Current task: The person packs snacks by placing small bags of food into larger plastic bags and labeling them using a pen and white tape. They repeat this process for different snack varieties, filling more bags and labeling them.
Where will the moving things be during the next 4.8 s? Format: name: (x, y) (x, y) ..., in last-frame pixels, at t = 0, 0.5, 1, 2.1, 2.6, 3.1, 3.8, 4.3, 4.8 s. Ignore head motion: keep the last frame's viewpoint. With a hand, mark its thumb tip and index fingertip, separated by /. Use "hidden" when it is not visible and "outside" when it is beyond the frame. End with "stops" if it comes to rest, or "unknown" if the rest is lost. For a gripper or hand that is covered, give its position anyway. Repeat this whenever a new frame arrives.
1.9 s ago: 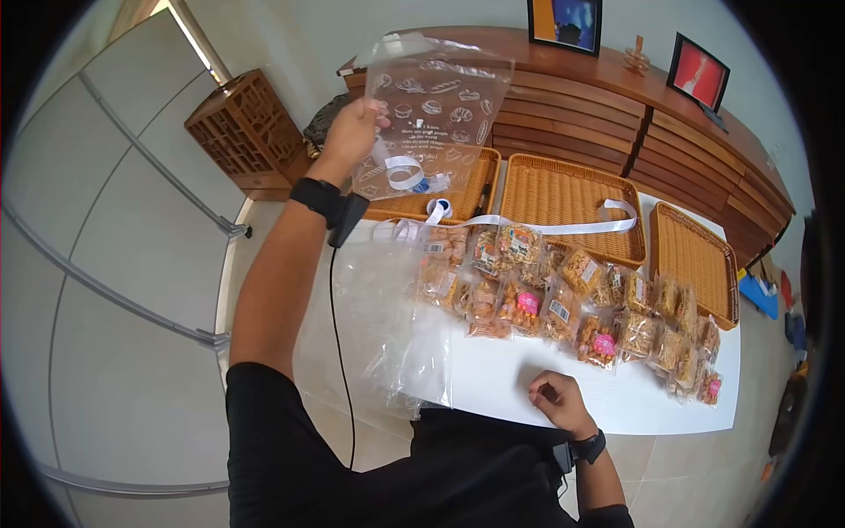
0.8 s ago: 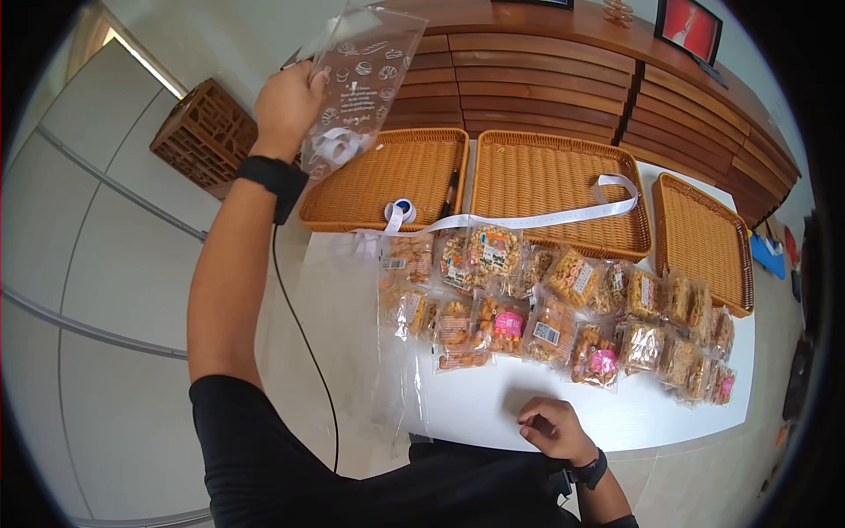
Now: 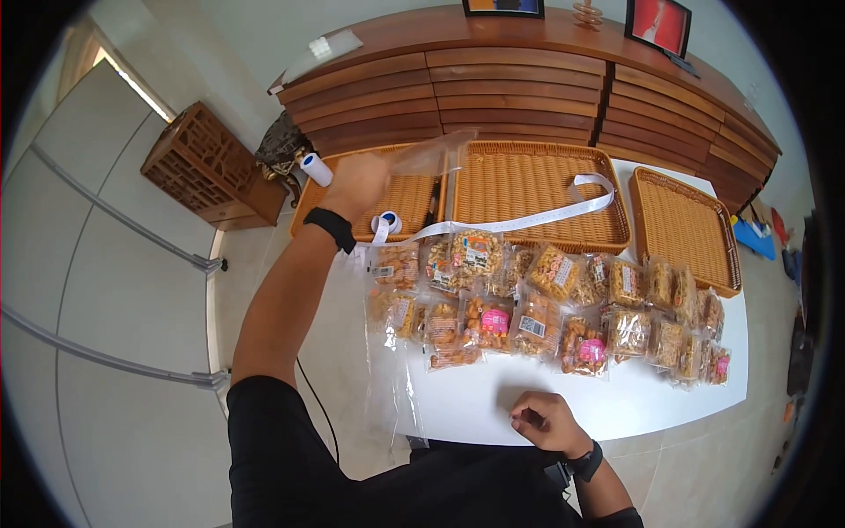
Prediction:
printed clear bag with tape scraps: (409, 161) (303, 131) (242, 170) (391, 180) stops
stack of clear plastic bags: (363, 346) (363, 346) (363, 346) (363, 346) (363, 346) (363, 346) (363, 346) (352, 364) (356, 368)
left hand: (383, 175)/(381, 169) (249, 152)/(253, 159) (225, 171)/(224, 173) (397, 218)/(384, 199) (350, 239)/(339, 235) (329, 368)/(308, 362) (367, 405)/(337, 373) (342, 405)/(329, 379) (310, 404)/(284, 373)
right hand: (515, 422)/(516, 418) (513, 423)/(515, 419) (513, 421)/(514, 417) (514, 424)/(515, 418) (514, 424)/(515, 420) (514, 424)/(515, 419) (443, 435)/(452, 385) (408, 407)/(413, 367) (406, 401)/(409, 369)

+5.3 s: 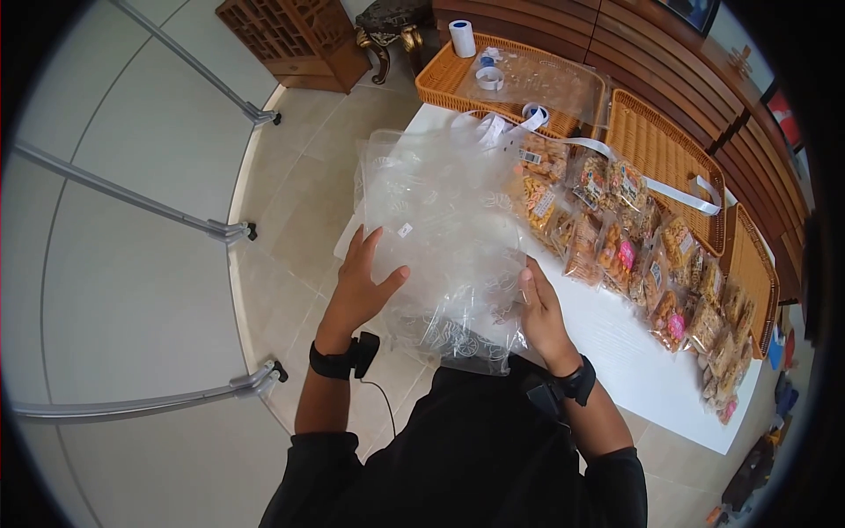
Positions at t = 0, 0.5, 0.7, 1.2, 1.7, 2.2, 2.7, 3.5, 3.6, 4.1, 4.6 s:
left hand: (405, 273)/(378, 227) (424, 279)/(390, 227) (426, 281)/(391, 228) (423, 258)/(420, 244) (421, 250)/(417, 239) (425, 246)/(419, 242) (430, 246)/(427, 239) stops
right hand: (522, 270)/(511, 253) (538, 344)/(570, 285) (488, 353)/(487, 300) (488, 318)/(489, 276) (496, 320)/(492, 288) (498, 322)/(495, 293) stops

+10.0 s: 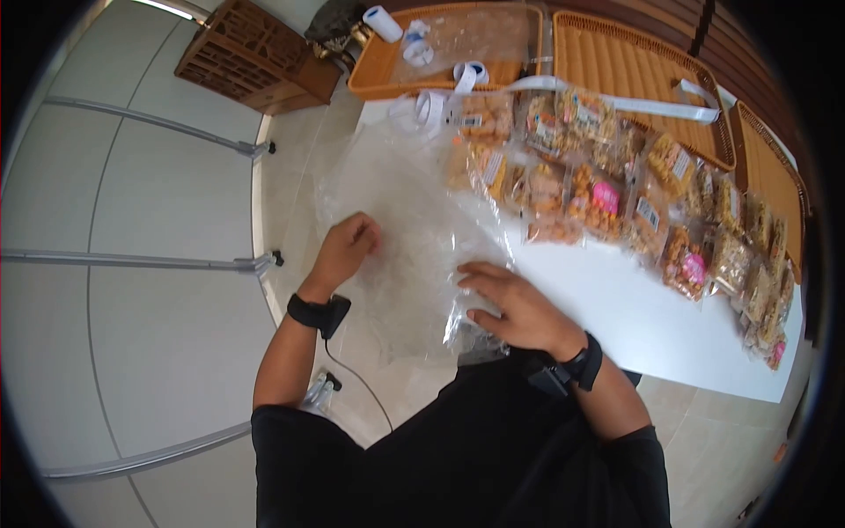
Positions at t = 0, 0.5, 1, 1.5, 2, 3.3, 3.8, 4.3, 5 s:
small white label sticker: hidden hidden (496, 174) (524, 229) (522, 232) (511, 231) (510, 233) (504, 248) (505, 264)
left hand: (375, 228)/(374, 238) (426, 195)/(417, 215) (493, 169)/(487, 176) (523, 232)/(521, 226) (517, 235)/(521, 224) (508, 235)/(510, 218) (504, 233)/(505, 229) (496, 251)/(500, 243) (500, 269)/(509, 251)

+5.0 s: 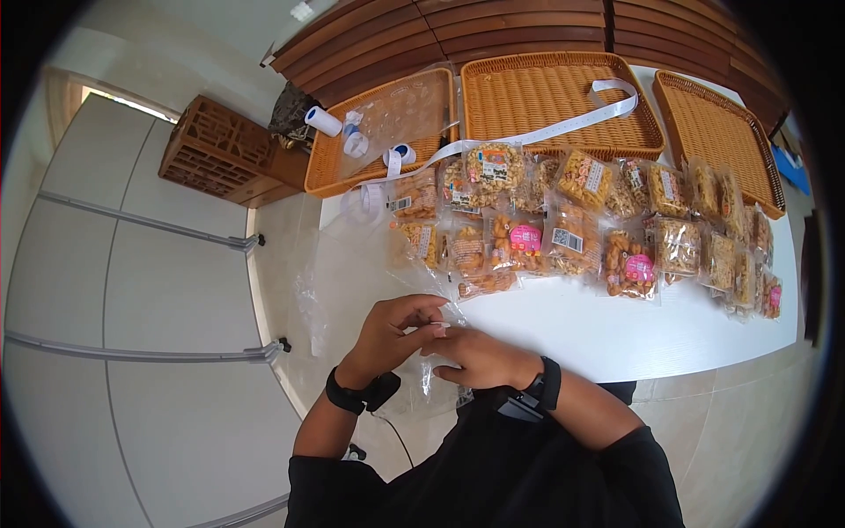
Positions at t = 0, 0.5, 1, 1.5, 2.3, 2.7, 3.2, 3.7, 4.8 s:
small white label sticker: (441, 323) (434, 307) hidden hidden hidden hidden (436, 350) (424, 356) (431, 336)
left hand: (438, 329)/(442, 312) (428, 309)/(426, 306) (425, 302)/(424, 299) (433, 311)/(430, 309) (441, 319)/(437, 316) (449, 334)/(446, 330) (435, 352)/(431, 348) (421, 361)/(417, 356) (377, 333)/(360, 310)

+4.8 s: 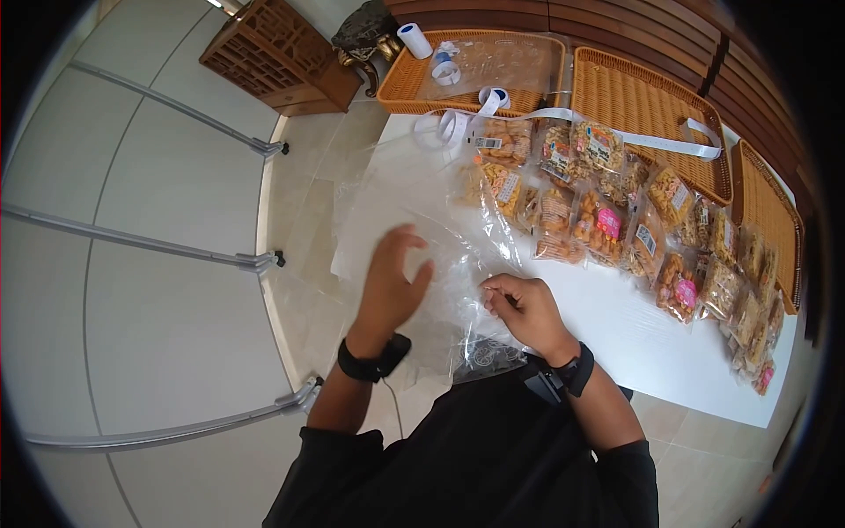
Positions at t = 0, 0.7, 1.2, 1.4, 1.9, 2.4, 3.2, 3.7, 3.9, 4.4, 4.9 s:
small white label sticker: (486, 286) (490, 288) (541, 293) (534, 284) (536, 246) (560, 198) hidden hidden hidden hidden hidden
right hand: (492, 296)/(485, 290) (494, 295)/(488, 285) (538, 290)/(540, 296) (532, 281)/(541, 290) (544, 241)/(535, 235) (579, 212)/(568, 209) (603, 19)/(608, 50) (564, 64)/(573, 68) (566, 76)/(570, 78) (575, 47)/(571, 53) (577, 110)/(581, 108)

